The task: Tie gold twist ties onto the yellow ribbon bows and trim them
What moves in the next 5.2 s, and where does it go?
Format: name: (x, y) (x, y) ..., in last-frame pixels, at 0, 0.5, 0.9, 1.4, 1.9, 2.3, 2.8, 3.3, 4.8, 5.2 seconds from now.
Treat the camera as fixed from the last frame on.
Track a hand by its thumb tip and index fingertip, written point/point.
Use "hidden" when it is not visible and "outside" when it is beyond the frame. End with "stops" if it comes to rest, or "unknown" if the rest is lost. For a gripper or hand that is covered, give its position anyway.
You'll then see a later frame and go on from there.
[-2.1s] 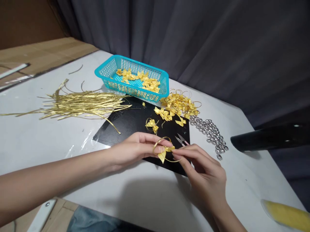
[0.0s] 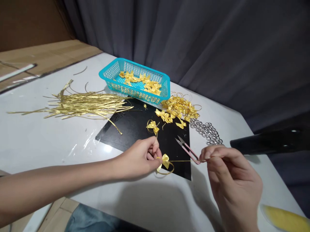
yellow ribbon bow with silver bell: (164, 162) (164, 161) (165, 156) (167, 150) (167, 150) (167, 150) (167, 150) (167, 152) (166, 158) (167, 158)
gold twist tie: (172, 162) (173, 164) (167, 162) (168, 156) (169, 157) (170, 156) (170, 156) (173, 157) (169, 166) (169, 166)
left hand: (163, 160)/(155, 154) (164, 160)/(155, 155) (169, 155)/(152, 148) (167, 147)/(156, 143) (166, 147)/(149, 143) (166, 149)/(148, 144) (166, 148)/(149, 143) (161, 153)/(148, 147) (168, 155)/(155, 146) (171, 156)/(160, 149)
right hand: (209, 155)/(211, 157) (203, 161)/(204, 164) (170, 158)/(168, 158) (178, 158)/(173, 155) (180, 159)/(175, 159) (180, 161)/(174, 162) (179, 159)/(175, 160) (204, 145)/(208, 141) (173, 158)/(170, 160) (175, 162)/(169, 161)

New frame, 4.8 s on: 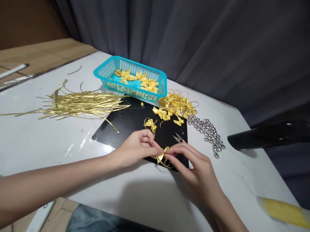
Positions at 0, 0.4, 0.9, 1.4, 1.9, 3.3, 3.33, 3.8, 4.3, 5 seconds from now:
yellow ribbon bow with silver bell: (163, 155) (163, 155) (163, 157) (157, 159) (159, 156) (165, 153) stops
gold twist tie: (166, 162) (166, 163) (168, 165) (161, 165) (162, 163) (171, 161) (172, 161) (174, 162) (167, 161) (167, 166)
left hand: (165, 152)/(152, 144) (168, 153)/(157, 147) (167, 154)/(161, 151) (158, 158)/(156, 150) (159, 159)/(157, 147) (163, 153)/(158, 142) (163, 153)/(158, 142) (164, 154)/(157, 144) (165, 153)/(156, 144) (166, 151)/(158, 144)
right hand: (169, 154)/(167, 157) (171, 158)/(166, 158) (170, 160)/(165, 160) (162, 159)/(159, 162) (165, 157)/(162, 158) (179, 156)/(172, 154) (180, 155)/(175, 154) (187, 151)/(187, 154) (173, 158)/(171, 158) (170, 155)/(171, 159)

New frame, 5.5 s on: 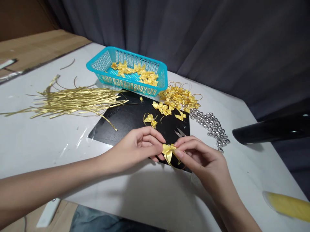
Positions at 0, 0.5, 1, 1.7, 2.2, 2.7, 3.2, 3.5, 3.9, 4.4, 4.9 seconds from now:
yellow ribbon bow with silver bell: (169, 152) (173, 159) (172, 158) (165, 154) (164, 153) (160, 158) (157, 158) (164, 155) stops
gold twist tie: (175, 165) (184, 171) (185, 169) (174, 146) (171, 145) (169, 154) hidden hidden hidden hidden hidden
left hand: (167, 149)/(164, 144) (169, 166)/(168, 154) (164, 154)/(168, 156) (164, 148)/(161, 153) (164, 145)/(161, 152) (165, 145)/(159, 139) (163, 145)/(157, 139) (164, 149)/(159, 140) (160, 148)/(154, 138) (162, 148)/(155, 137) (166, 151)/(158, 138)
right hand: (175, 151)/(177, 155) (180, 153)/(182, 157) (178, 151)/(180, 157) (178, 140)/(177, 144) (176, 146)/(175, 148) (168, 153)/(167, 155) (161, 151)/(165, 157) (166, 148)/(170, 153) stops

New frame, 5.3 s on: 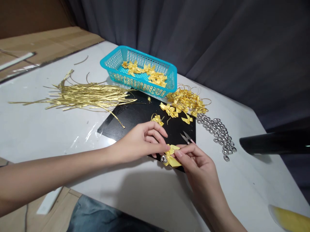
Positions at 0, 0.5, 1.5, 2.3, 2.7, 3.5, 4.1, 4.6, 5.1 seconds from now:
yellow ribbon bow with silver bell: (172, 157) (175, 153) (173, 149) (164, 155) (163, 155) (162, 153) (165, 153) (167, 154) (163, 154)
gold twist tie: hidden (180, 149) (183, 148) (172, 164) (169, 161) (165, 159) (171, 154) (170, 161) (166, 159)
left hand: (175, 152)/(165, 138) (172, 157)/(169, 141) (169, 148)/(170, 141) (163, 155)/(162, 152) (160, 154)/(160, 152) (160, 153)/(158, 153) (171, 161)/(161, 153) (161, 157)/(163, 160) (159, 152)/(160, 154)
right hand: (175, 150)/(177, 155) (181, 148)/(182, 152) (190, 151)/(192, 158) (174, 166)/(175, 170) (172, 158)/(169, 160) (171, 156)/(165, 159) (177, 152)/(175, 154) (173, 150)/(173, 152) (168, 155)/(168, 159)

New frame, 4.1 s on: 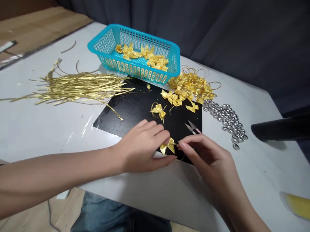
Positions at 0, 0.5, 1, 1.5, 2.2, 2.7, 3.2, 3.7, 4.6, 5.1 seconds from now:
gold twist tie: (174, 146) (173, 153) (169, 151) (169, 151) (166, 150) (171, 152) (169, 150) stops
left hand: (174, 154)/(164, 146) (163, 149)/(166, 153) (161, 144)/(162, 147) (163, 142)/(161, 143) (165, 143)/(160, 143) (166, 143)/(160, 144) (164, 143)/(160, 146) stops
right hand: (181, 144)/(180, 146) (177, 142)/(176, 144) (171, 146)/(171, 151) (173, 147)/(172, 153) (174, 152)/(168, 158) (176, 148)/(175, 153) (175, 147)/(170, 149) stops

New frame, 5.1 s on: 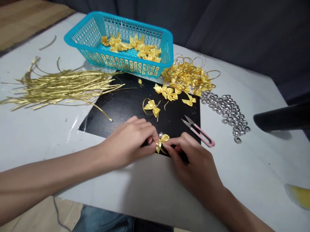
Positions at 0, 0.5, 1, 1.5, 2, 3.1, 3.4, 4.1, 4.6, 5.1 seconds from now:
gold twist tie: (162, 148) (162, 147) hidden hidden hidden (161, 148) (162, 150) (168, 151) (173, 144) (178, 147)
right hand: (169, 144)/(166, 149) (169, 142)/(166, 148) (169, 141)/(165, 146) (169, 141)/(164, 145) (168, 141)/(163, 146) (166, 142)/(164, 146) (169, 147)/(163, 153) (175, 148)/(169, 147) (184, 151)/(183, 148) (193, 153)/(193, 160)

